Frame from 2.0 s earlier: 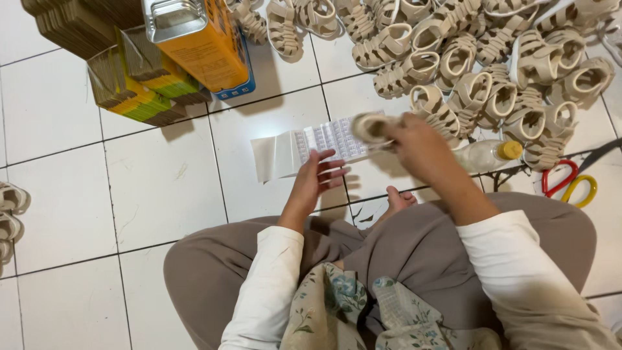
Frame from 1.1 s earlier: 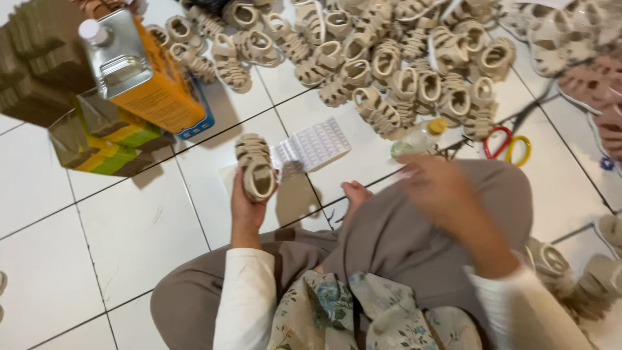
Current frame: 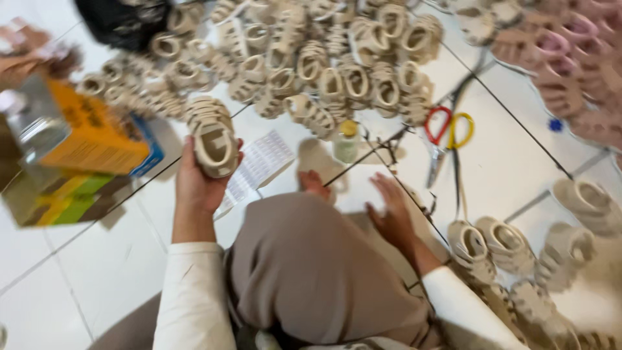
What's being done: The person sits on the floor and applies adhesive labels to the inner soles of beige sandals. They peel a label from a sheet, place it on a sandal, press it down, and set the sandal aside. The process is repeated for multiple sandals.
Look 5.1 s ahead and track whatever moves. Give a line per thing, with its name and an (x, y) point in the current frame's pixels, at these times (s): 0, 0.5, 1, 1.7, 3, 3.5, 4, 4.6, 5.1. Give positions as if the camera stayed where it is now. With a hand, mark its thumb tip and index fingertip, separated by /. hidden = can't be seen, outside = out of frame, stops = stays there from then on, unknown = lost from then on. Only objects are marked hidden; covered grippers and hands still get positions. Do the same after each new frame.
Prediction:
beige sandal: (212, 136) (133, 195) (185, 204) (189, 186) (186, 198) (190, 197) (201, 193) stops
sheet of adhesive labels: (255, 167) (255, 167) (255, 167) (255, 167) (260, 177) (260, 172) (253, 167) (250, 167) (215, 171)
left hand: (186, 137)/(215, 125) (108, 210)/(132, 185) (168, 215)/(184, 198) (217, 192)/(159, 193) (169, 206)/(186, 187) (172, 204)/(191, 185) (183, 198)/(203, 180) stops
right hand: (367, 204)/(373, 179) (442, 147)/(445, 120) (251, 163)/(251, 153) (279, 209)/(266, 194) (253, 186)/(248, 171) (253, 186)/(252, 175) (254, 184)/(248, 173) (253, 179)/(255, 178) (235, 178)/(235, 169)

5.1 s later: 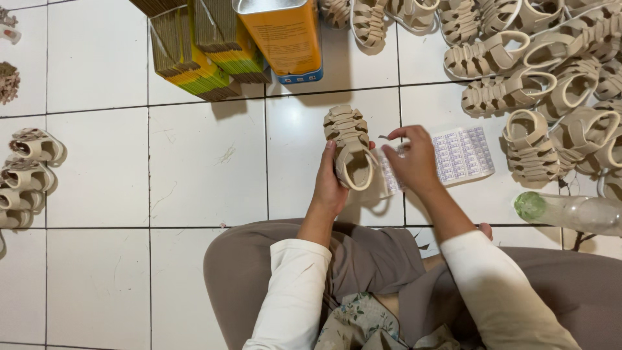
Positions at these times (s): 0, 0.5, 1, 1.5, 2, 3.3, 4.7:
beige sandal: (349, 147) (353, 146) (367, 154) (353, 146) (358, 147) (355, 149) (217, 137)
left hand: (329, 141)/(360, 136) (324, 140)/(363, 133) (339, 147)/(359, 130) (324, 140)/(362, 130) (328, 143)/(361, 131) (325, 142)/(362, 134) (222, 135)/(198, 136)
right hand: (384, 149)/(390, 140) (403, 150)/(392, 134) (381, 160)/(391, 112) (397, 164)/(378, 150) (386, 162)/(372, 148) (377, 168)/(353, 160) (384, 155)/(377, 142)

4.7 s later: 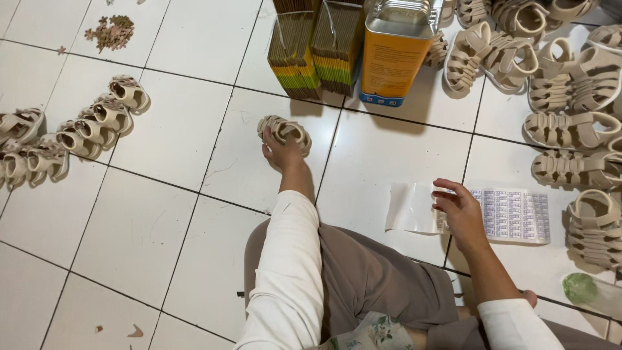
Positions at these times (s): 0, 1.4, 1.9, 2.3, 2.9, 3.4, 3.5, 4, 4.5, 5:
beige sandal: (466, 57) (471, 53) (471, 172) (483, 218) (394, 175) (409, 170) (409, 170) (420, 177) (403, 172) (432, 183)
left hand: (289, 134)/(266, 128) (391, 153)/(387, 139) (453, 196)/(446, 138) (461, 231)/(442, 174) (367, 169)/(373, 162) (386, 168)/(382, 163) (386, 169)/(381, 164) (393, 170)/(411, 169) (381, 164)/(394, 162) (407, 175)/(423, 177)
right hand: (440, 199)/(436, 184) (440, 93)/(463, 54) (484, 150)/(465, 159) (509, 176)/(469, 190) (441, 203)/(445, 195) (431, 207)/(446, 194) (432, 206)/(444, 196) (453, 210)/(443, 199) stops

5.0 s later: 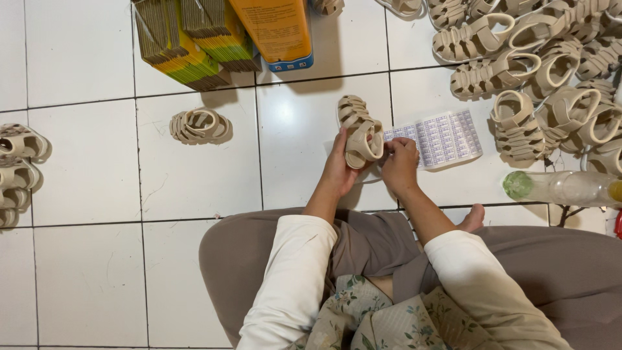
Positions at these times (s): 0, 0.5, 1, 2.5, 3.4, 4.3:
beige sandal: (360, 130) (351, 129) (351, 129) (347, 130) (357, 126) (344, 124)
left hand: (340, 130)/(358, 127) (332, 130)/(355, 128) (332, 128)/(355, 127) (328, 131)/(352, 128) (330, 129)/(360, 124) (320, 128)/(354, 119)
right hand: (392, 153)/(382, 142) (394, 155)/(380, 144) (395, 153)/(381, 143) (378, 146)/(382, 140) (382, 142)/(370, 126) (379, 144)/(357, 135)

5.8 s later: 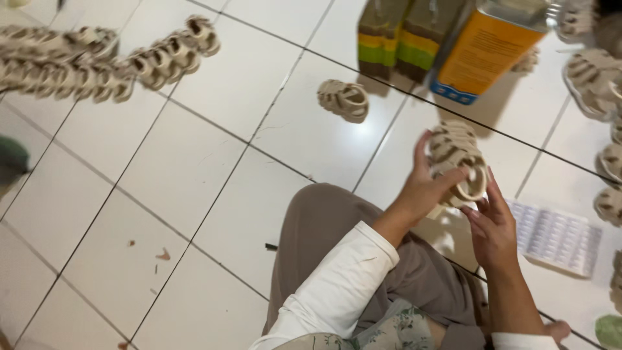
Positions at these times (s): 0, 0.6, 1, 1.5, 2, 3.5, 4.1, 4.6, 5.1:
beige sandal: (457, 163) (229, 132) (227, 125) (220, 126) stops
beige sandal: (593, 83) (593, 83) (593, 83) (593, 83) (593, 83) (501, 189) (489, 200) (486, 192) (497, 201)
sheet of adhesive labels: (539, 236) (539, 236) (539, 236) (523, 228) (500, 223) (615, 249) stops
left hand: (464, 169)/(424, 132) (233, 126)/(210, 130) (233, 122)/(212, 116) (259, 89)/(241, 74) (444, 160)/(443, 147) (482, 203)/(479, 184) (475, 213)/(462, 188) (476, 205)/(465, 184) (498, 236)/(480, 179)
right hand: (473, 215)/(487, 178) (457, 214)/(454, 199) (462, 217)/(458, 205) (486, 223)/(491, 202) (457, 236)/(464, 207) (498, 232)/(516, 211) (517, 235)/(520, 225) (485, 232)/(496, 223) (507, 225)/(520, 217)

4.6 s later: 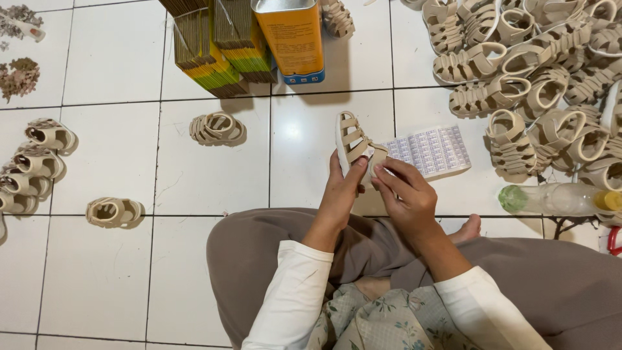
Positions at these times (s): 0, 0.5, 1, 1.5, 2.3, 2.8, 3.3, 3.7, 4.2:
beige sandal: (357, 148) (372, 149) (367, 146) (336, 132) (343, 140) (343, 143) (356, 149) (355, 149) (350, 150)
sheet of adhesive labels: (413, 156) (413, 156) (413, 156) (413, 155) (415, 168) (424, 166) stops
left hand: (361, 161)/(351, 146) (385, 178)/(354, 137) (385, 177)/(338, 138) (327, 136)/(336, 129) (322, 139)/(341, 135) (319, 137)/(354, 137) (328, 140)/(360, 137) stops
right hand: (376, 179)/(378, 168) (397, 161)/(404, 149) (395, 167)/(393, 144) (378, 173)/(378, 162) (374, 167)/(379, 164) (380, 151)/(385, 143) (373, 162)/(368, 149) (370, 163)/(367, 148) (371, 165)/(359, 155)

